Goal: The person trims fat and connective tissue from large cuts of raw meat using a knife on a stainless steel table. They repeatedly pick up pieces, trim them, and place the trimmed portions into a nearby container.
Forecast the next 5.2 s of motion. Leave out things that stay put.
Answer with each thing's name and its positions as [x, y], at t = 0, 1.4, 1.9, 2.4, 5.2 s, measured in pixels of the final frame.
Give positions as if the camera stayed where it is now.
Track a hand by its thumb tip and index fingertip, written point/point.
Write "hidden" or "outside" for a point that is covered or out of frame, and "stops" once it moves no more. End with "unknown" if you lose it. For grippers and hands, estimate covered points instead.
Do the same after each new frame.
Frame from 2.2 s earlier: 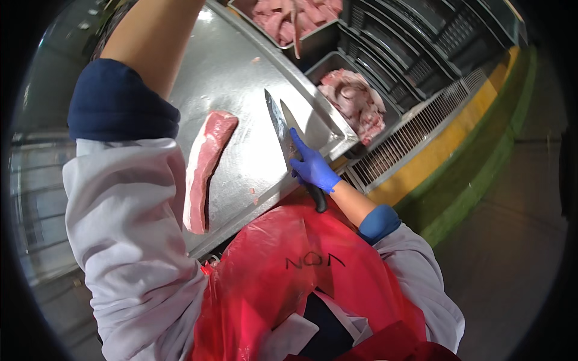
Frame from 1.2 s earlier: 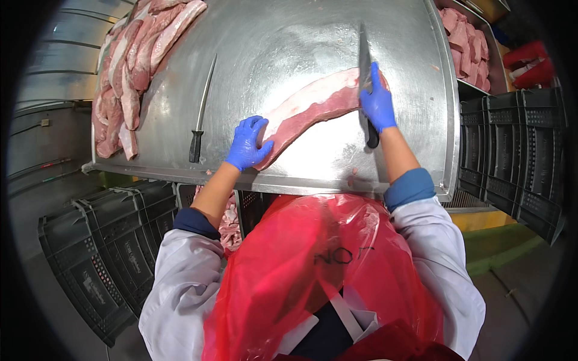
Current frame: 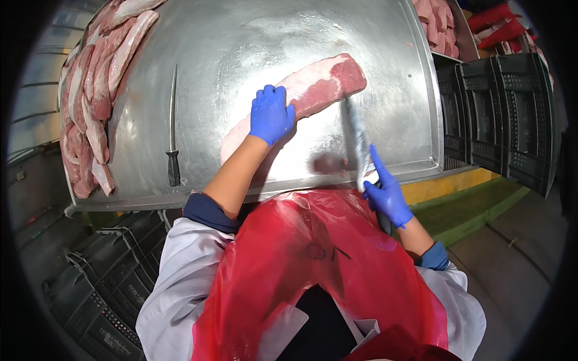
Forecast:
black-handled knife: [363, 162] [334, 91] [324, 98] [314, 106] [251, 187]
pork loin with fat edge: [294, 101] [317, 93] [306, 98] [291, 104] hidden
long strip of fat trimming: hidden hidden [306, 52] [299, 62] hidden
left hand: [294, 105]/[284, 94] [318, 53]/[308, 58] [313, 45]/[309, 48] [312, 32]/[307, 41] unknown
right hand: [371, 173]/[378, 136] [338, 102]/[335, 73] [327, 103]/[324, 73] [318, 112]/[315, 80] [253, 191]/[239, 162]

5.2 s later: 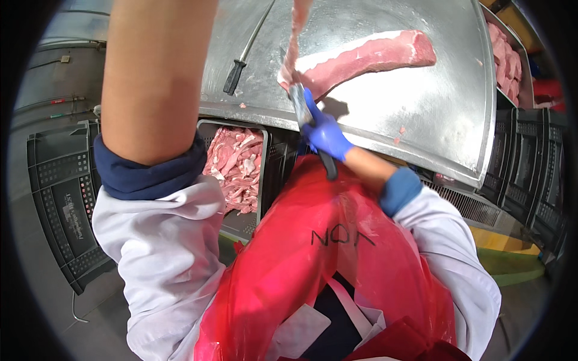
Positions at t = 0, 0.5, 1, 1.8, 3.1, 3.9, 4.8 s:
black-handled knife: [305, 117] [346, 124] [433, 156] [416, 48] [448, 72] [413, 54] [408, 53]
pork loin with fat edge: hidden [376, 59] [376, 59] [371, 59] [387, 68] [386, 58] [385, 53]
right hand: [305, 123]/[305, 89] [362, 145]/[344, 100] [430, 177]/[444, 144] [412, 50]/[424, 37] [444, 81]/[459, 66] [416, 61]/[421, 43] [413, 60]/[414, 40]

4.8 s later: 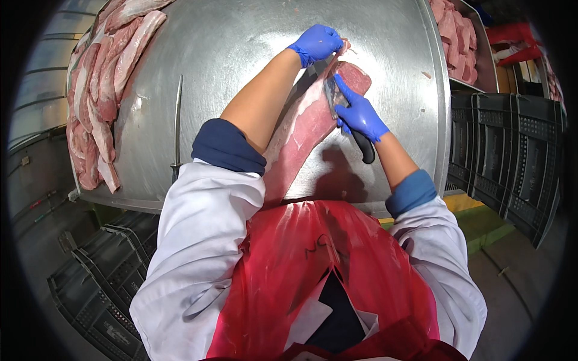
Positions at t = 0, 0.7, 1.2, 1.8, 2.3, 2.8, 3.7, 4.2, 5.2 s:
black-handled knife: [335, 104] [323, 125] [315, 152] [319, 201] [296, 137] [295, 161] [280, 189] [263, 192] [372, 184]
pork loin with fat edge: [307, 125] [295, 134] [287, 144] [286, 147] [290, 145] [288, 148] [268, 166] [244, 196] [284, 126]
thin strip of fat and sinew: [338, 54] [316, 63] [312, 72] [262, 104] [257, 132] [268, 141] [237, 173] [201, 203] hidden
left hand: [346, 45]/[339, 51] [328, 29]/[327, 33] [333, 29]/[331, 44] [204, 14]/[204, 18] [262, 135]/[264, 124] [275, 125]/[273, 126] [238, 148]/[240, 141] [185, 178]/[187, 177] [236, 121]/[231, 115]
right hand: [341, 114]/[340, 82] [326, 134]/[325, 101] [318, 157]/[316, 122] [323, 217]/[318, 181] [299, 146]/[299, 112] [296, 162]/[291, 130] [291, 198]/[279, 170] [273, 200]/[258, 170] [376, 196]/[382, 166]

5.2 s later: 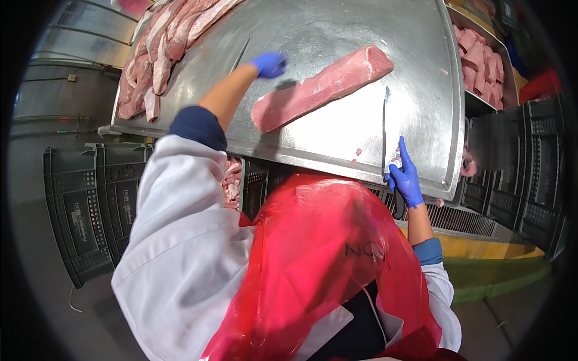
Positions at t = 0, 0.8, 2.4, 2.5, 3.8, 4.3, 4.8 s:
black-handled knife: [388, 153] [325, 62] [343, 121] [342, 125] [437, 128] [386, 106] [341, 95]
pork loin with fat edge: [322, 88] [310, 76] [319, 79] [325, 74] hidden hidden hidden
honing steel: [240, 56] [240, 56] [240, 56] [240, 56] [240, 56] [215, 93] hidden
left hand: [286, 71]/[283, 68] [271, 115]/[272, 117] [302, 92]/[290, 74] [300, 84]/[285, 73] [362, 16]/[350, 1] [220, 115]/[213, 115] [173, 70]/[159, 71]
right hand: [390, 166]/[400, 139] [324, 70]/[325, 48] [347, 124]/[342, 96] [350, 140]/[347, 112] [432, 150]/[443, 125] [391, 127]/[393, 100] [342, 110]/[348, 87]

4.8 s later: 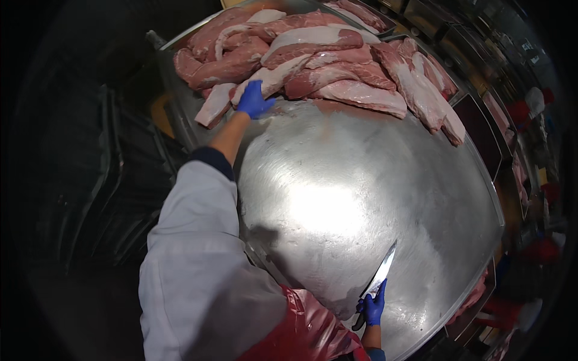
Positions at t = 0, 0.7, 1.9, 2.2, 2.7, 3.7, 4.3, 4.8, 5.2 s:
black-handled knife: [376, 284] [377, 290] [387, 324] [394, 318] [409, 285] [387, 275] [371, 286] [327, 322] outside
pork loin with fat cap: [312, 42] [321, 44] [371, 243] [371, 257] [384, 251] [385, 254] [380, 254] [377, 254] [384, 248]
left hand: [275, 100]/[260, 79] [293, 53]/[282, 35] [356, 269]/[357, 237] [397, 247]/[401, 214] [407, 228]/[418, 212] [412, 234]/[423, 218] unknown
right hand: [367, 297]/[385, 281] [365, 301]/[383, 290] [376, 331]/[387, 325] [382, 325]/[391, 320] [403, 291]/[417, 282] [392, 266]/[413, 254] [374, 279]/[395, 265] [320, 331]/[341, 319] outside

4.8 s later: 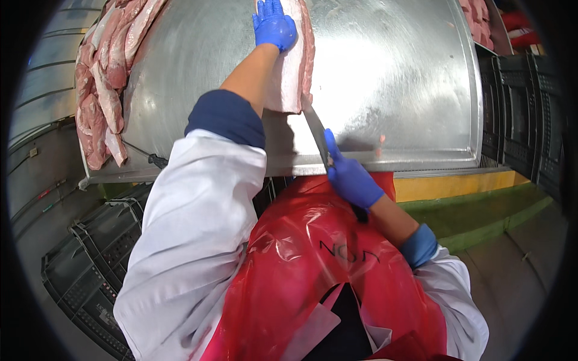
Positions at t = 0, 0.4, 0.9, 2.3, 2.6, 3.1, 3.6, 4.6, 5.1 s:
black-handled knife: [325, 153] [431, 189] [464, 142] [316, 128] [324, 153] [346, 82] [365, 32] [365, 34] [334, 35]
pork loin with fat cap: [291, 50] [281, 38] [308, 69] [320, 67] [307, 89] [307, 89] [312, 87] [316, 74] [318, 73]
long strip of pink meat: hidden hidden hidden [272, 51] [169, 161] [170, 281] hidden hidden hidden
left hand: [290, 22]/[273, 2] [286, 35]/[267, 24] [282, 69]/[280, 64] outside [65, 83]/[84, 58] [105, 328]/[90, 309] [214, 195]/[197, 185] [305, 22]/[303, 26] [313, 12]/[316, 17]
right hand: [335, 170]/[333, 135] [427, 215]/[441, 176] [461, 160]/[472, 125] [330, 133]/[301, 111] [335, 156]/[298, 131] [357, 100]/[339, 65] [359, 38]/[360, 12] [372, 48]/[373, 16] [341, 48]/[335, 20]

